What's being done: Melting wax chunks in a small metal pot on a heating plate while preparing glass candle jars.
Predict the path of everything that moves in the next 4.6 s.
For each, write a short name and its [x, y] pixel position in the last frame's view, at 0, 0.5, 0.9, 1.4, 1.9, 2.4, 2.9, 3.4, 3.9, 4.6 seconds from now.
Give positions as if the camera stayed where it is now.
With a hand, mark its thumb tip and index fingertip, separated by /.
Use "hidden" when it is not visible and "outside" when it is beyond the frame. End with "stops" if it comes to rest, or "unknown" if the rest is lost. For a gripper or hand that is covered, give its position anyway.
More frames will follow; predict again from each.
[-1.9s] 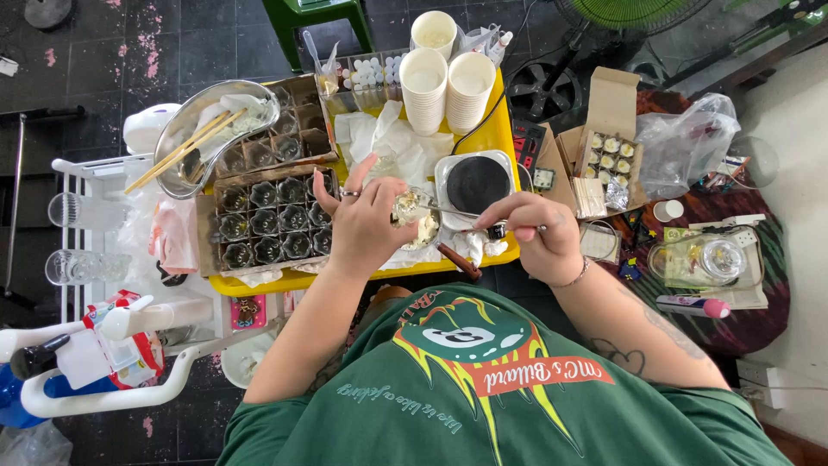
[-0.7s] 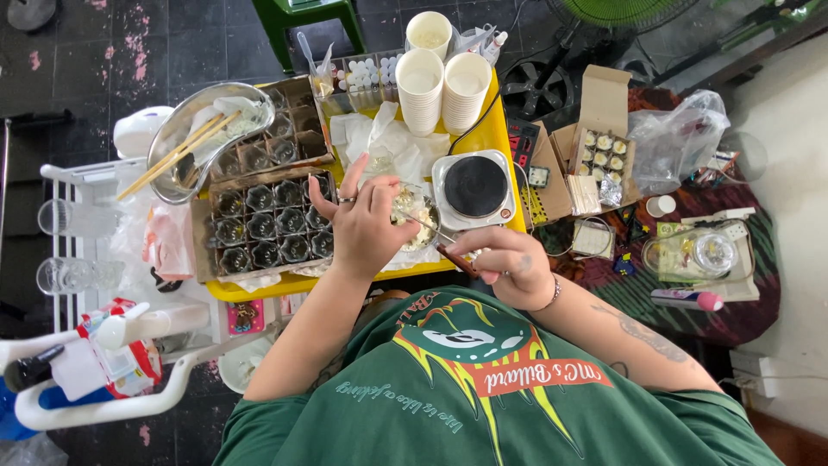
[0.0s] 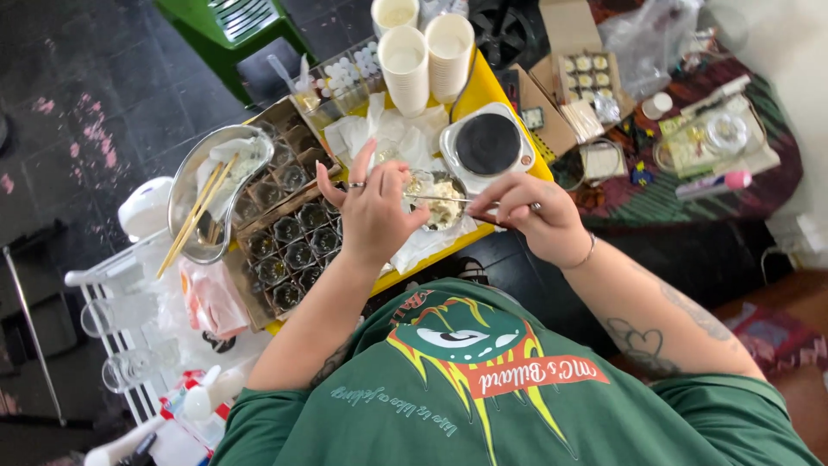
long thin metal spoon: [450, 199] [486, 193] [493, 212] [508, 220] [502, 211] [502, 217] [504, 225] [498, 208] [497, 214] [496, 222]
small glass candle jar: [413, 190] [435, 184] [447, 190] [444, 193] [443, 193] [444, 193] [442, 191] [436, 196] stops
left hand: [420, 199]/[403, 182] [442, 194]/[423, 173] [450, 197]/[433, 180] [450, 196]/[432, 189] [449, 196]/[432, 190] [447, 193]/[430, 189] [446, 190]/[428, 188] [442, 195]/[424, 190] [442, 203]/[423, 192] [437, 202]/[418, 193]
right hand: [505, 209]/[505, 218] [544, 197]/[529, 208] [539, 237]/[528, 241] [560, 246]/[544, 245] [558, 250]/[544, 245] [552, 251]/[539, 244] [543, 266]/[533, 253] [566, 249]/[548, 238] [548, 242]/[538, 231] [551, 257]/[535, 246]

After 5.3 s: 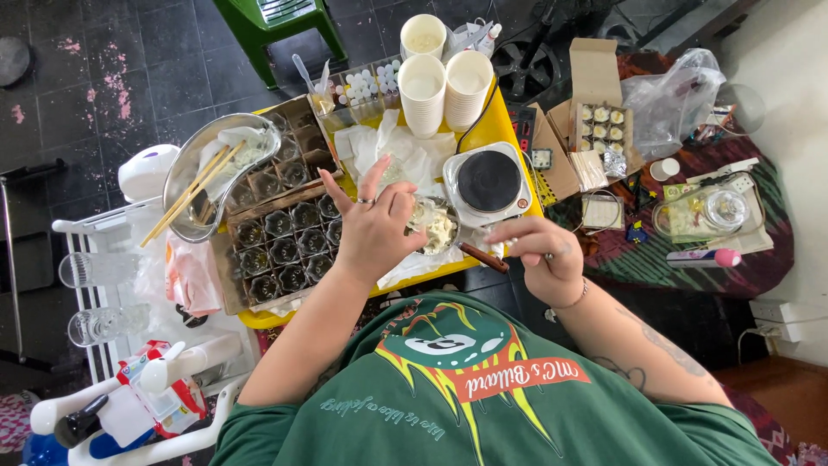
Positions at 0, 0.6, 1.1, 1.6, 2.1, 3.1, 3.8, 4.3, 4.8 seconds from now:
long thin metal spoon: [474, 230] [466, 215] [465, 214] [481, 217] [488, 210] [487, 218] [491, 214] [499, 251] [490, 235]
small glass candle jar: [417, 216] [415, 217] [417, 219] [423, 231] [424, 237] stops
left hand: [421, 222]/[405, 212] [418, 234]/[410, 202] [424, 236]/[411, 204] [437, 243]/[406, 224] [433, 251]/[422, 218] [433, 256]/[417, 223] [431, 254]/[418, 224] [440, 243]/[412, 227] [431, 253]/[412, 228]
right hand: [522, 259]/[515, 249] [525, 213]/[512, 214] [522, 203]/[514, 211] [554, 195]/[534, 202] [571, 184]/[548, 190] [563, 193]/[541, 202] [577, 204]/[551, 207] [564, 276]/[547, 260] [563, 237]/[543, 239]

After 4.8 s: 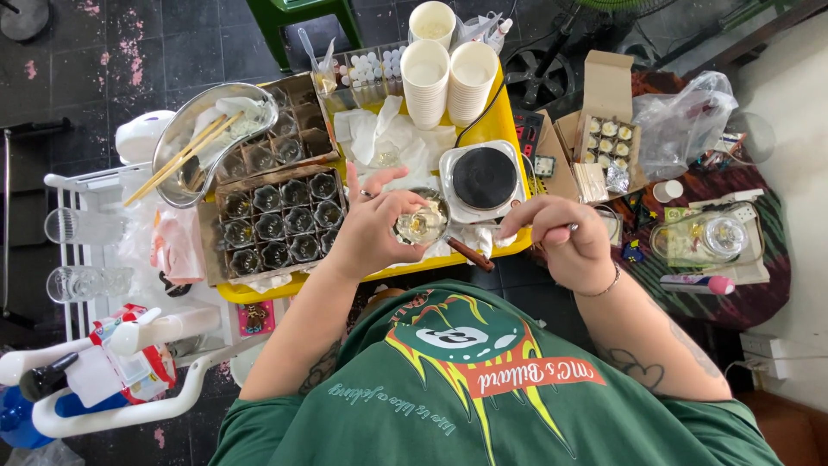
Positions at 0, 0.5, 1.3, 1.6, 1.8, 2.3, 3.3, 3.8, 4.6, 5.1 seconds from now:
long thin metal spoon: [483, 228] [468, 238] [485, 255] [479, 246] [483, 241] [473, 215] [490, 206] [500, 211] [482, 216] [480, 215]
small glass candle jar: [414, 225] [409, 225] [412, 233] [415, 247] [417, 252] [418, 222] [454, 201] hidden hidden hidden
left hand: [424, 243]/[408, 215] [427, 234]/[392, 218] [413, 255]/[402, 216] [409, 275]/[420, 237] [412, 280]/[425, 240] [423, 246]/[423, 208] [442, 189]/[441, 194] [439, 189]/[443, 193] [427, 209]/[446, 191] [423, 219]/[440, 190]
right hand: [555, 237]/[536, 239] [560, 287]/[538, 274] [586, 296]/[553, 283] [571, 268]/[539, 258] [584, 257]/[550, 252] [551, 218]/[530, 218] [545, 206]/[529, 206] [556, 212]/[540, 211] [514, 232]/[504, 231] [512, 229]/[504, 232]

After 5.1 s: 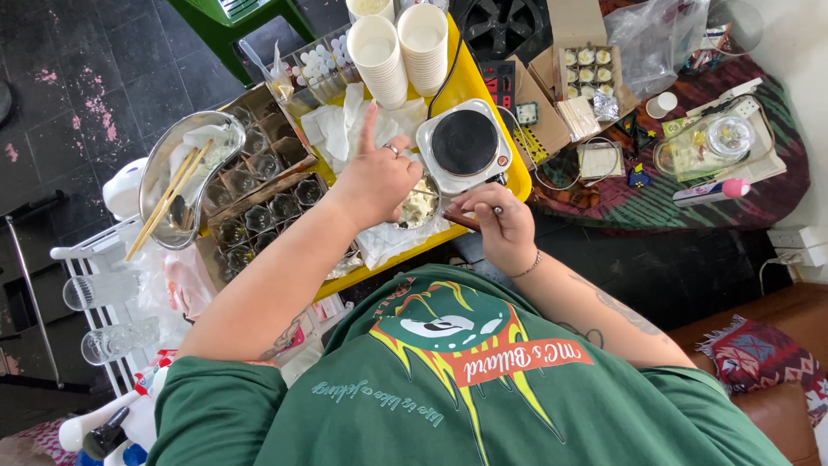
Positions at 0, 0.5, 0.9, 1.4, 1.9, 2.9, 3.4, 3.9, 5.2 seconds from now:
long thin metal spoon: [441, 195] [441, 197] [439, 210] [459, 186] [466, 179] [466, 185] [471, 230] [424, 198] [443, 224]
small glass candle jar: hidden hidden hidden hidden [414, 187] [396, 196] [349, 205] [330, 232] [368, 155]
left hand: [392, 211]/[400, 177] [388, 207]/[401, 179] [389, 207]/[402, 179] [400, 180]/[406, 180] [403, 186]/[403, 194] [393, 204]/[398, 181] [367, 219]/[340, 188] [348, 250]/[323, 224] [381, 178]/[371, 151]
right hand: [477, 202]/[470, 207] [478, 208]/[474, 216] [464, 228]/[466, 230] [506, 182]/[496, 191] [531, 158]/[519, 168] [532, 161]/[519, 173] [493, 226]/[485, 226] [458, 204]/[452, 212] [458, 213]/[449, 220]

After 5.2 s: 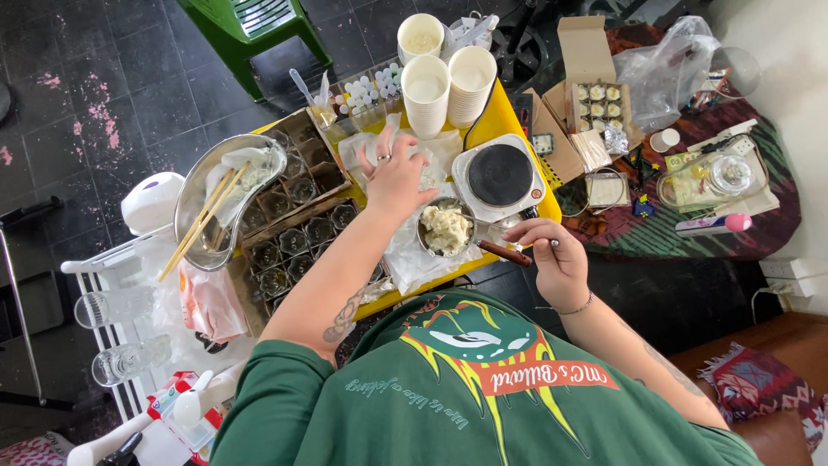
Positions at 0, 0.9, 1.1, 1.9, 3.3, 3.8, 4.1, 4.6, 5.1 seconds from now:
small metal pot with wooden handle: [445, 228] [445, 228] [445, 228] [445, 222] [519, 174] [518, 170] [523, 165] [529, 161] [529, 161]
long thin metal spoon: [519, 247] [475, 206] [460, 203] [427, 205] [508, 178] [503, 171] [505, 173] [500, 171] [529, 181]
left hand: [435, 198]/[426, 171] [442, 212]/[442, 192] [456, 212]/[458, 195] [438, 206]/[437, 204] [507, 179]/[523, 174] [508, 169]/[520, 163] [501, 174]/[520, 169] [501, 171]/[516, 167] [529, 182]/[535, 179]
right hand: [537, 237]/[523, 243] [492, 217]/[488, 212] [473, 211]/[465, 203] [490, 259]/[498, 259] [541, 227]/[542, 239] [523, 218]/[518, 234] [513, 211]/[503, 227] [533, 222]/[552, 213] [547, 211]/[564, 206]

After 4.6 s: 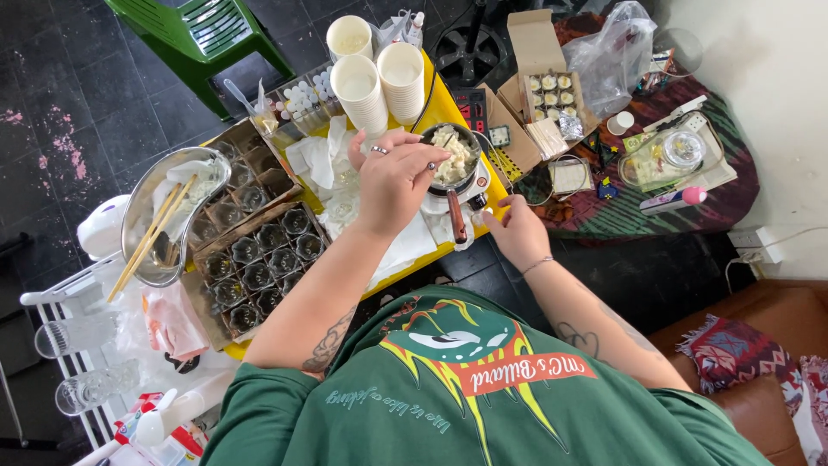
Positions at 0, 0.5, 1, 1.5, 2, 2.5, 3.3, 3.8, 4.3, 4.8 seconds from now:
long thin metal spoon: [431, 166] [464, 174] [492, 181] [508, 174] [523, 158] [502, 163] [523, 168] [504, 151] [506, 159] [508, 149]
left hand: [433, 166]/[444, 161] [461, 175]/[465, 171] [506, 204]/[505, 202] [440, 219]/[432, 199] [424, 233]/[411, 219] [462, 226]/[464, 221] [454, 230]/[457, 223] stops
right hand: [484, 217]/[503, 207] [496, 205]/[512, 199] [497, 201]/[497, 183] [519, 189]/[517, 188] [578, 170]/[560, 173] [551, 176]/[537, 182] [588, 178]/[573, 185] [553, 152]/[534, 158] [563, 157]/[549, 161] [564, 139]/[551, 147]

